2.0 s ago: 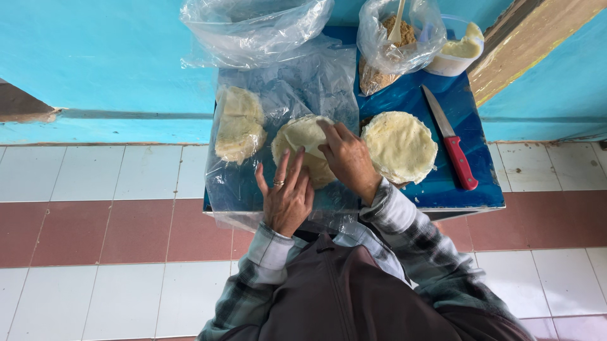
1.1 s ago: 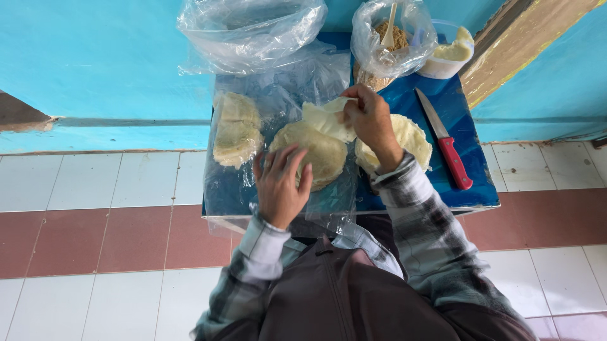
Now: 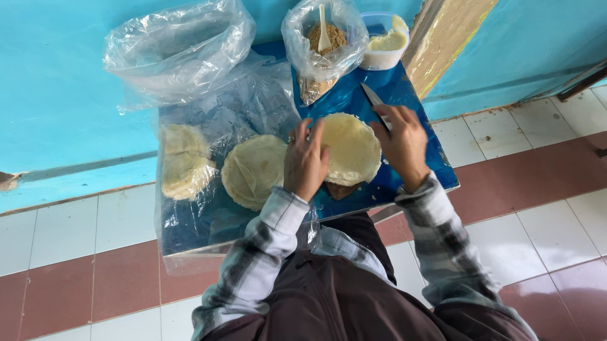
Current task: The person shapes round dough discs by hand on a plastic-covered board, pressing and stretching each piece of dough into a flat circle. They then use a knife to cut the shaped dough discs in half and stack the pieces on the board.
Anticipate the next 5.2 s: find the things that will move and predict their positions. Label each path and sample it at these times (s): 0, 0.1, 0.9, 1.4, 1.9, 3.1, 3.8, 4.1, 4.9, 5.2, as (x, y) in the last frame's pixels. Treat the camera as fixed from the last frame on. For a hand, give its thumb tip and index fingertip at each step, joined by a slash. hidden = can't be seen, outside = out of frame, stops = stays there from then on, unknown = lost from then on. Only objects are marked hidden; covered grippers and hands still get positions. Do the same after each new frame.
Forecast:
red-handled knife: (385, 117) (388, 128) (339, 165) (348, 165) (346, 156) (354, 160) (368, 170) (381, 184) (400, 198) (422, 221)
left hand: (329, 153)/(322, 125) (333, 159)/(323, 130) (354, 175)/(349, 161) (338, 150)/(352, 131) (331, 160)/(345, 134) (327, 159)/(342, 134) (352, 174)/(357, 142) (350, 177)/(356, 145) (348, 173)/(353, 141) (347, 172)/(352, 136)
right hand: (371, 128)/(377, 113) (383, 136)/(390, 120) (382, 170)/(392, 167) (373, 171)/(384, 164) (358, 162)/(369, 155) (363, 167)/(370, 157) (364, 180)/(378, 175) (377, 195)/(391, 192) (397, 215)/(407, 206) (421, 235)/(430, 221)

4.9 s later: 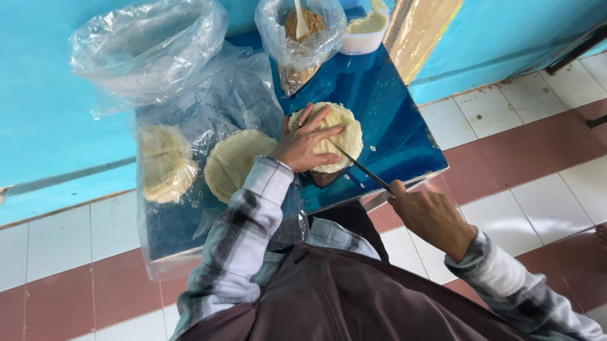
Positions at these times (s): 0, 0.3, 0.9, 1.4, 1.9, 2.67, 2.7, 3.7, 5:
red-handled knife: (385, 186) (409, 206) (347, 146) (354, 147) (362, 156) (368, 164) (367, 164) (369, 173) (404, 186)
left hand: (339, 163)/(341, 130) (338, 162)/(340, 124) (312, 134)/(288, 125) (314, 133)/(288, 124) (318, 134)/(294, 123) (336, 159)/(328, 151) (336, 162)/(329, 154) (341, 169)/(337, 159) (327, 151)/(324, 141)
right hand: (391, 201)/(400, 192) (415, 220)/(423, 205) (348, 159)/(361, 150) (357, 157)/(367, 148) (369, 169)/(379, 156) (369, 179)/(383, 170) (369, 179)/(384, 170) (370, 189)/(387, 185) (410, 202)/(419, 190)

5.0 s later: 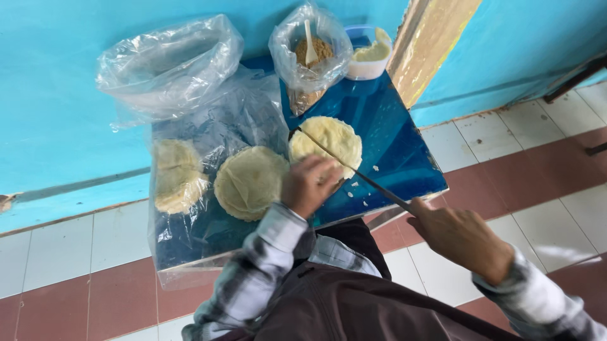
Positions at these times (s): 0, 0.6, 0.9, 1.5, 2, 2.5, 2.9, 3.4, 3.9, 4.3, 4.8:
red-handled knife: (406, 206) (350, 159) (336, 153) (343, 159) (339, 161) (360, 169) (361, 169) (353, 165) (377, 181) (391, 191) (348, 170)
left hand: (331, 169)/(328, 159) (311, 145)/(294, 134) (308, 138)/(294, 133) (310, 140)/(296, 133) (312, 148)/(296, 144) (317, 146)/(305, 139) (322, 155)/(303, 139) (323, 157)/(300, 138) (323, 154)/(302, 135) (312, 159)/(296, 139) (303, 174)/(295, 164)
right hand: (411, 222)/(420, 210) (348, 168)/(361, 161) (332, 159)/(343, 154) (342, 166)/(354, 160) (341, 169)/(352, 164) (364, 183)/(378, 175) (364, 182)/(379, 176) (356, 177)/(367, 170) (382, 193)/(393, 187) (396, 205)/(410, 200) (354, 183)/(360, 170)

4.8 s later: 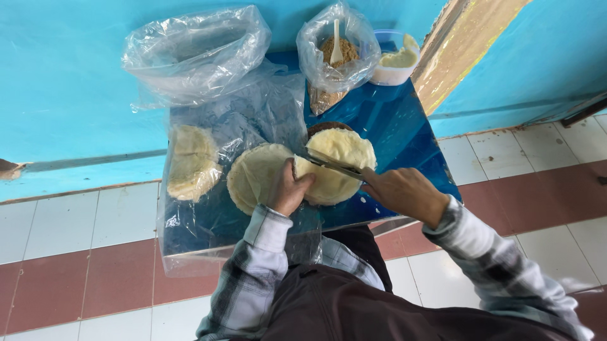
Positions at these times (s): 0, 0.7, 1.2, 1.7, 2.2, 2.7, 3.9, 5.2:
red-handled knife: (359, 175) (372, 177) (364, 187) (368, 187) (366, 180) (399, 193) (382, 139) (364, 170)
stack of dough sheets: (340, 157) (335, 141) (335, 141) (335, 141) (335, 141) (335, 141) (344, 142) (339, 147)
half-moon stack of dough sheets: hidden (324, 183) (322, 176) (310, 172) (297, 167) (271, 153) (258, 148) (258, 148)
left hand: (313, 174)/(305, 163) (308, 172)/(303, 160) (299, 167)/(297, 154) (291, 164)/(289, 152) (278, 156)/(276, 144) (249, 142)/(236, 123) (334, 149)/(338, 124) (322, 150)/(314, 144)
right hand: (364, 188)/(371, 176) (377, 190)/(389, 182) (365, 201)/(377, 197) (370, 199)/(380, 189) (364, 193)/(381, 187) (394, 205)/(410, 200) (359, 155)/(372, 147) (365, 182)/(381, 182)

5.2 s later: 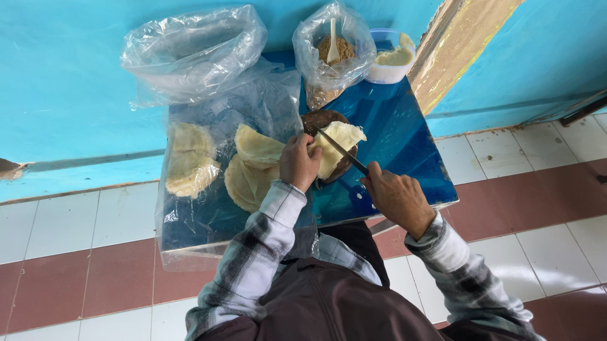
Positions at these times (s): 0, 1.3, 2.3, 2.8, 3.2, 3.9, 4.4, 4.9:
red-handled knife: (361, 168) (359, 167) (359, 165) (360, 167) (361, 167) (359, 171) (372, 178) (382, 185)
left hand: (320, 148)/(312, 142) (320, 155)/(322, 146) (335, 164)/(342, 144) (336, 166)/(342, 145) (334, 164)/(340, 144) (332, 165)/(340, 145) (335, 164)/(343, 144) (337, 164)/(345, 144)
right hand: (363, 179)/(378, 179) (359, 178)/(373, 178) (359, 176)/(373, 173) (361, 177)/(374, 175) (359, 176)/(372, 172) (358, 183)/(372, 176) (372, 191)/(385, 180) (382, 199)/(394, 184)

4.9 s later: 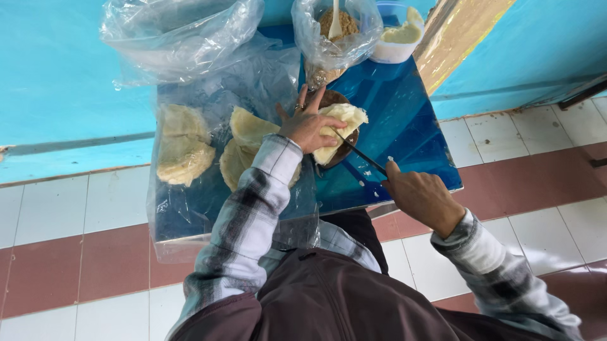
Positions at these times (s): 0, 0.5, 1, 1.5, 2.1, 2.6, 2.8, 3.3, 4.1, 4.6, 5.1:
red-handled knife: (382, 170) (408, 180) (356, 144) (357, 145) (416, 182) (400, 130) (375, 95) stops
stack of dough sheets: (339, 128) (339, 128) (339, 128) (339, 128) (339, 128) (339, 128) (337, 127) (342, 121) (326, 141) (325, 141) (342, 150)
left hand: (337, 149)/(345, 128) (337, 140)/(339, 119) (325, 145)/(323, 136) (326, 144)/(324, 135) (328, 140)/(325, 132) (332, 140)/(313, 121) (331, 141)/(311, 115) (336, 138)/(318, 105) (298, 110)/(302, 105) (308, 129)/(302, 118) (342, 164)/(331, 128)
right hand: (383, 185)/(395, 169) (409, 194)/(425, 192) (356, 157)/(371, 150) (357, 157)/(370, 148) (423, 193)/(434, 187) (390, 136)/(402, 125) (342, 117)/(348, 102) (354, 107)/(362, 96) (326, 143)/(316, 127) (324, 143)/(319, 119) (347, 160)/(337, 125)

